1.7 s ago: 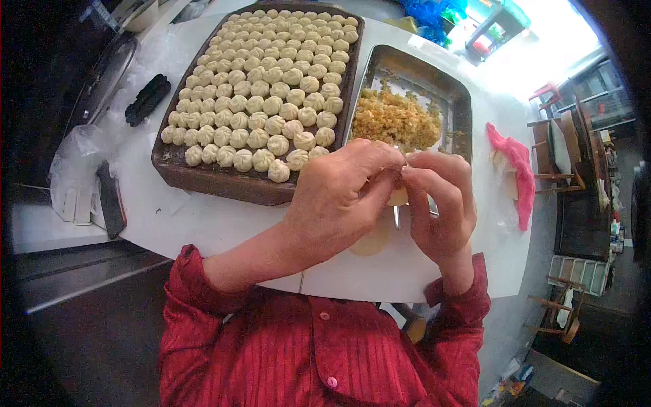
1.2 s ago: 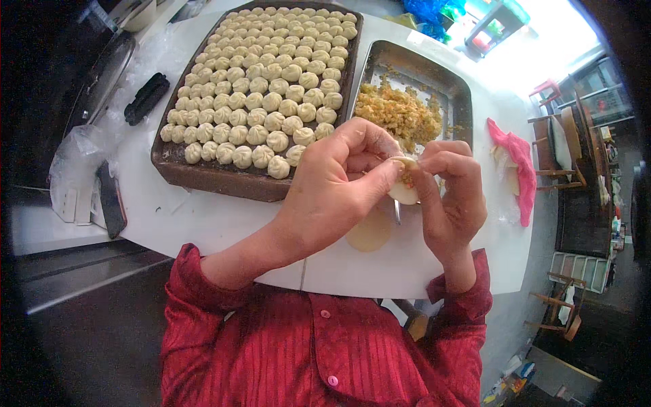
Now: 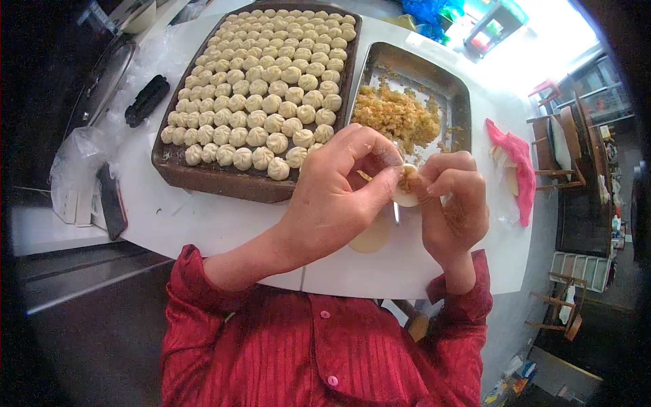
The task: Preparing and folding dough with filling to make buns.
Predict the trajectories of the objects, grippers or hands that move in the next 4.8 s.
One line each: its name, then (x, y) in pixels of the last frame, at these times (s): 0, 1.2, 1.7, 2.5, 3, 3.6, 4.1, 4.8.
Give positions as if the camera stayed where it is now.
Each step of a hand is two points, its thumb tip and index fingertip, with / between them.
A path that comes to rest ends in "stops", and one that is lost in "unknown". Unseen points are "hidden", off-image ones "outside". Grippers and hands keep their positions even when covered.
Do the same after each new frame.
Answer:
small filled dough bun: (408, 186) (421, 176) (404, 173) (399, 182) (401, 182) (405, 171) (405, 180) (402, 180)
left hand: (389, 173)/(390, 162) (405, 200)/(415, 157) (393, 184)/(397, 154) (394, 191)/(402, 159) (395, 191)/(401, 163) (399, 196)/(397, 153) (394, 197)/(398, 165) (393, 197)/(398, 164)
right hand: (416, 178)/(435, 181) (429, 170)/(452, 166) (417, 173)/(435, 165) (415, 183)/(428, 184) (414, 180)/(427, 169) (419, 174)/(435, 175) (417, 185)/(433, 190) (412, 182)/(428, 173)

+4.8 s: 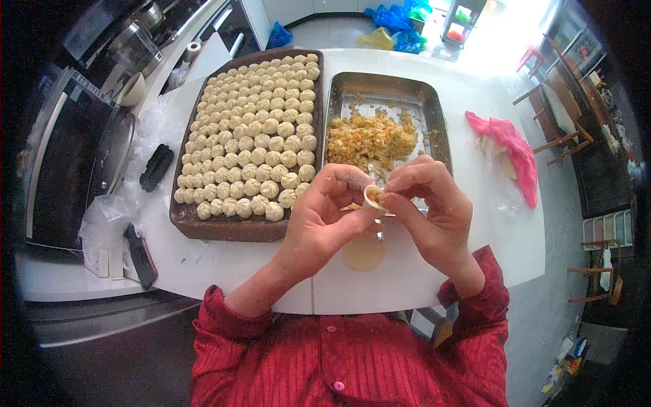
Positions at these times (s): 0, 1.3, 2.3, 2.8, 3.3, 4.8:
left hand: (372, 216)/(370, 186) (374, 208)/(374, 189) (370, 210)/(369, 184) (367, 212)/(370, 189) (376, 214)/(371, 183) (364, 195)/(365, 177)
right hand: (385, 198)/(396, 187) (388, 193)/(397, 192) (392, 197)/(394, 194) (387, 198)/(392, 187) (395, 192)/(401, 192) (395, 199)/(405, 206)

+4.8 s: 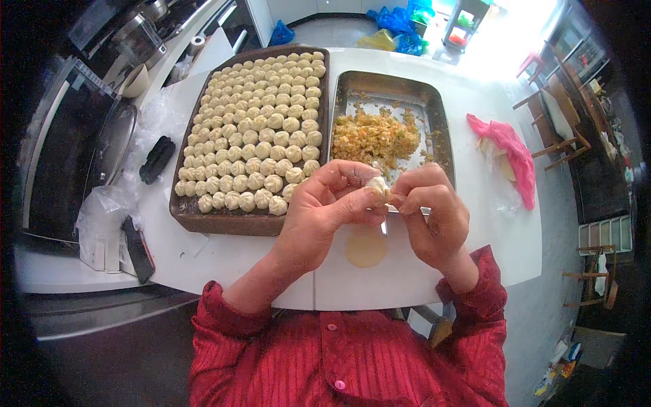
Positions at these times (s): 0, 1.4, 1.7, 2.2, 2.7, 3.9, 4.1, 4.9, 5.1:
small filled dough bun: (377, 190) (377, 240) (375, 219) (374, 199) (382, 193) (388, 201) (386, 204) (385, 209) (379, 204)
left hand: (370, 190)/(371, 173) (384, 216)/(381, 238) (369, 196)/(383, 217) (362, 178)/(375, 180) (378, 196)/(382, 183) (386, 207)/(392, 199) (386, 206)/(390, 205) (387, 212)/(386, 216) (383, 211)/(384, 210)
right hand: (400, 195)/(411, 202) (384, 245)/(379, 200) (389, 241)/(386, 184) (368, 216)/(379, 176) (378, 205)/(389, 176) (386, 211)/(387, 172) (383, 214)/(383, 179) (378, 219)/(386, 188) (378, 217)/(383, 182)

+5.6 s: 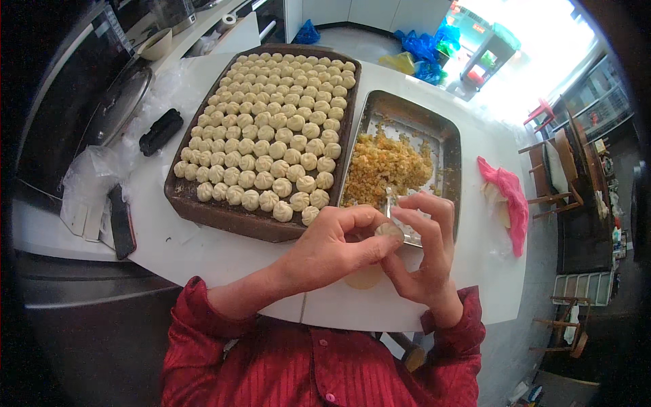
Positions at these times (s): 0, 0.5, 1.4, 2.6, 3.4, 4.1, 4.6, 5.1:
small filled dough bun: (389, 235) (397, 226) (388, 229) (387, 230) (392, 227) (388, 237) (314, 185) (193, 180)
left hand: (394, 240)/(392, 242) (388, 220)/(401, 228) (393, 236)/(396, 224) (391, 243)/(390, 234) (388, 230)/(392, 223) (398, 246)/(397, 237) (322, 197)/(320, 173) (191, 181)/(183, 177)
right hand: (381, 244)/(396, 213) (391, 235)/(401, 203) (387, 241)/(395, 212) (384, 242)/(394, 216) (383, 240)/(404, 210) (390, 244)/(399, 218) (399, 239)/(424, 206) (409, 235)/(431, 207)

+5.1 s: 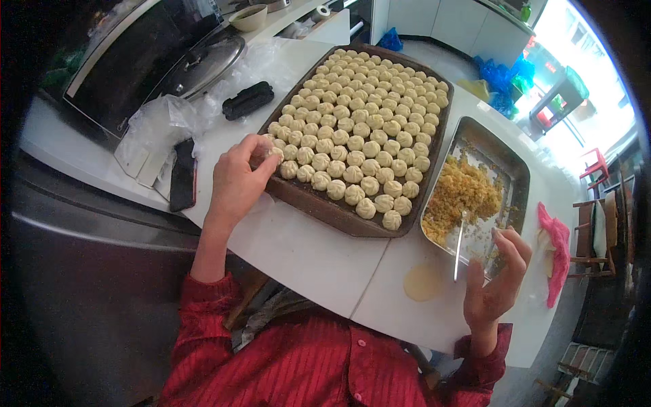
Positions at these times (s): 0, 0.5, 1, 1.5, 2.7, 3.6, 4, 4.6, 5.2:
flat round dough wrapper: (423, 282) (423, 282) (423, 282) (423, 282) (425, 281) (437, 284) (502, 231) (435, 171) (422, 157)
metal spoon: (461, 237) (461, 237) (461, 237) (461, 237) (461, 237) (461, 237) (461, 237) (461, 237) (493, 211)
left hand: (273, 156)/(264, 150) (267, 158)/(261, 155) (265, 155)/(260, 154) (267, 156)/(264, 157) (394, 300)/(408, 290) (421, 268)/(423, 271) (467, 226)/(473, 227) (427, 147)/(443, 160) (402, 130)/(421, 139)
right hand: (473, 258)/(499, 237) (474, 261)/(494, 237) (473, 260)/(489, 238) (472, 261)/(485, 241) (490, 241)/(500, 227) (447, 278)/(458, 257) (499, 245)/(507, 241) (472, 273)/(465, 245) (508, 217)/(505, 218)

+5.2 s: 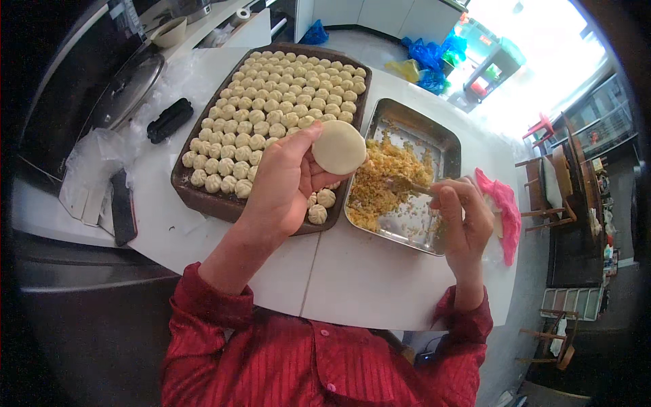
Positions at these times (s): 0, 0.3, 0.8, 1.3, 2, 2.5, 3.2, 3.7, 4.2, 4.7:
flat round dough wrapper: (339, 148) (346, 155) (346, 156) (343, 156) (372, 189) (367, 185) (351, 165) (357, 171) (370, 189) (369, 187)
metal spoon: (419, 188) (407, 200) (402, 202) (411, 196) (381, 211) (416, 188) (436, 199) (433, 195) (421, 194) (416, 200)
left hand: (313, 124)/(337, 129) (331, 140)/(347, 142) (335, 146)/(349, 143) (331, 146)/(345, 142) (359, 180)/(376, 181) (358, 178)/(373, 175) (337, 160)/(352, 151) (342, 165)/(357, 156) (359, 178)/(376, 176) (358, 178)/(374, 176)
right hand: (439, 191)/(436, 192) (432, 194)/(423, 197) (427, 195)/(415, 197) (450, 185)/(431, 190) (377, 262)/(383, 247) (462, 221)/(448, 210) (462, 195)/(453, 197) (474, 187)/(458, 191) (457, 230)/(455, 217) (426, 243)/(437, 227)

